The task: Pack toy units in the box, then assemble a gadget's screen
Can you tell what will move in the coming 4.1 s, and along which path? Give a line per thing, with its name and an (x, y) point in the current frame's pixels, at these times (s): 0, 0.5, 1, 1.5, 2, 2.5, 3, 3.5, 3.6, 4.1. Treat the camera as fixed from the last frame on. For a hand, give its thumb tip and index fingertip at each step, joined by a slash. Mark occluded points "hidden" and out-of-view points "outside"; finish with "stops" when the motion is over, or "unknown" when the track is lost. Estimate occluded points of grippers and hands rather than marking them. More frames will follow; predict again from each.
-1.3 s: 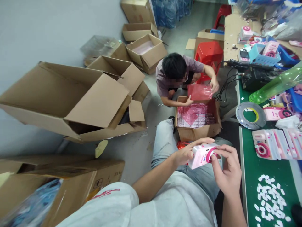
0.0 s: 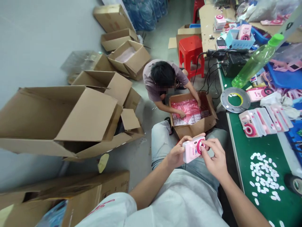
pink toy camera: (194, 149) (194, 150) (193, 148) (186, 147) (190, 150) (196, 152) (219, 136) (240, 128) (240, 128) (240, 138)
left hand: (184, 150)/(191, 142) (185, 152)/(192, 144) (181, 149)/(190, 142) (169, 143)/(187, 134) (175, 147)/(191, 141) (185, 156)/(194, 147) (224, 152)/(224, 125) (250, 143)/(248, 119) (250, 143)/(246, 118) (243, 152)/(239, 124)
right hand: (203, 147)/(199, 144) (202, 147)/(201, 150) (204, 148)/(202, 151) (208, 149)/(207, 151) (205, 152)/(204, 153) (204, 148)/(205, 152) (226, 139)/(222, 142) (253, 145)/(248, 146) (248, 145)/(250, 142) (242, 146)/(243, 137)

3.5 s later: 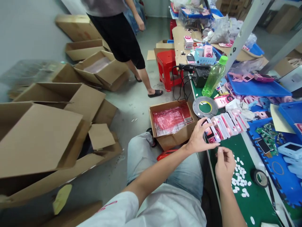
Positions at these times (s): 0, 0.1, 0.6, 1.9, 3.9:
pink toy camera: (209, 133) (209, 133) (209, 143) (209, 145) (206, 143)
left hand: (219, 146)/(214, 125) (219, 146)/(212, 124) (210, 156)/(205, 130) (209, 154)/(204, 131) (200, 133)/(199, 129)
right hand: (220, 148)/(219, 149) (217, 149)/(220, 145) (211, 150)/(214, 141) (216, 145)/(213, 143) (220, 147)/(212, 144)

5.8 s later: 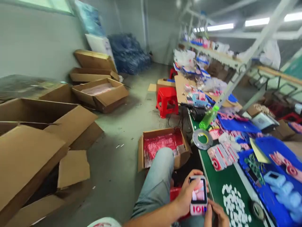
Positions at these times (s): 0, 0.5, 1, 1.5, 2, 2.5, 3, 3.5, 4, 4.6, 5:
pink toy camera: (198, 195) (228, 192) outside outside (242, 210) (226, 194) (228, 191) (227, 192) (228, 193) (249, 215) outside
left hand: (200, 177)/(200, 174) (234, 175)/(230, 181) (244, 213)/(244, 206) outside/(243, 215) (242, 195)/(237, 193) (226, 175)/(236, 185) (227, 173)/(239, 188) (226, 173)/(238, 188) (235, 180)/(234, 186) (239, 195)/(243, 197) (248, 226)/outside
right hand: (208, 204)/(211, 206) (226, 209)/(228, 207) outside outside outside outside outside outside outside outside (258, 221)/(255, 220)

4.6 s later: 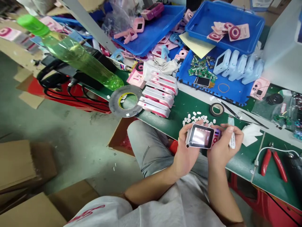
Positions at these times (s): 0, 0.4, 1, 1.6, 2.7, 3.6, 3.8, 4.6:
pink toy camera: (203, 137) (207, 173) (199, 129) stops
white and teal glue tube: (232, 134) (221, 139) (232, 139) (222, 140) (224, 142) (227, 150) (227, 150) (224, 154)
left hand: (178, 138)/(191, 127) (203, 151)/(226, 165) (194, 117)/(203, 110) (196, 119)/(204, 111) (198, 124)/(204, 111) (201, 131)/(200, 112) stops
right hand: (231, 127)/(229, 130) (212, 135)/(211, 134) (225, 137)/(224, 128) (208, 140)/(212, 130) (208, 142)/(209, 134) (208, 142)/(209, 143) (209, 142)/(209, 142) (206, 141)/(208, 145)

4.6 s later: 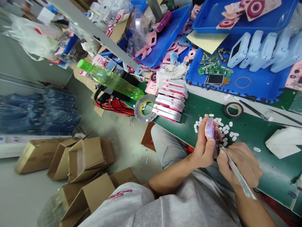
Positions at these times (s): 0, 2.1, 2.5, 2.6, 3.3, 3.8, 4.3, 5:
pink toy camera: (211, 136) (208, 138) (204, 138) (204, 137) (204, 137) (204, 137) (202, 134) (202, 135)
white and teal glue tube: (237, 172) (240, 164) (232, 166) (230, 163) (228, 160) (227, 165) (219, 172) (218, 169)
left hand: (211, 138)/(208, 116) (202, 130)/(209, 116) (193, 128)/(205, 115) (193, 128)/(205, 115) (195, 127)/(206, 115) (196, 130)/(206, 116) (203, 131)/(205, 121) (207, 135)/(207, 124)
right hand: (218, 150)/(219, 154) (219, 149)/(219, 146) (216, 142)/(212, 150) (216, 143)/(211, 150) (214, 142)/(210, 149) (211, 143)/(208, 149) (209, 145)/(207, 151) (209, 144)/(207, 150)

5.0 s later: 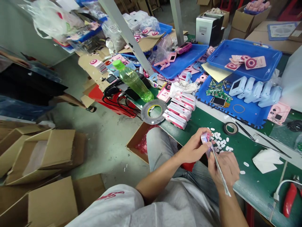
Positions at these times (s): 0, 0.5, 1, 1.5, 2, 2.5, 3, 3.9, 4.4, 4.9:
pink toy camera: (207, 143) (206, 144) (205, 146) (204, 145) (203, 142) (204, 142) (203, 147) (200, 147) stops
white and teal glue tube: (220, 171) (223, 171) (230, 164) (223, 162) (211, 168) (210, 171) (247, 193) (239, 167) stops
left hand: (212, 144)/(212, 135) (206, 146)/(210, 135) (204, 143)/(206, 132) (203, 142)/(205, 131) (203, 144)/(206, 132) (204, 145)/(206, 133) (201, 143)/(202, 131) (202, 141)/(206, 132) (200, 135)/(204, 131) (200, 134)/(205, 131)
right hand: (210, 153)/(210, 157) (211, 151)/(212, 154) (213, 149)/(211, 155) (208, 149)/(206, 152) (204, 151)/(203, 152) (205, 151)/(204, 153) (235, 163)/(237, 167) (188, 157)/(194, 141) (189, 153)/(197, 140) (191, 153)/(198, 141)

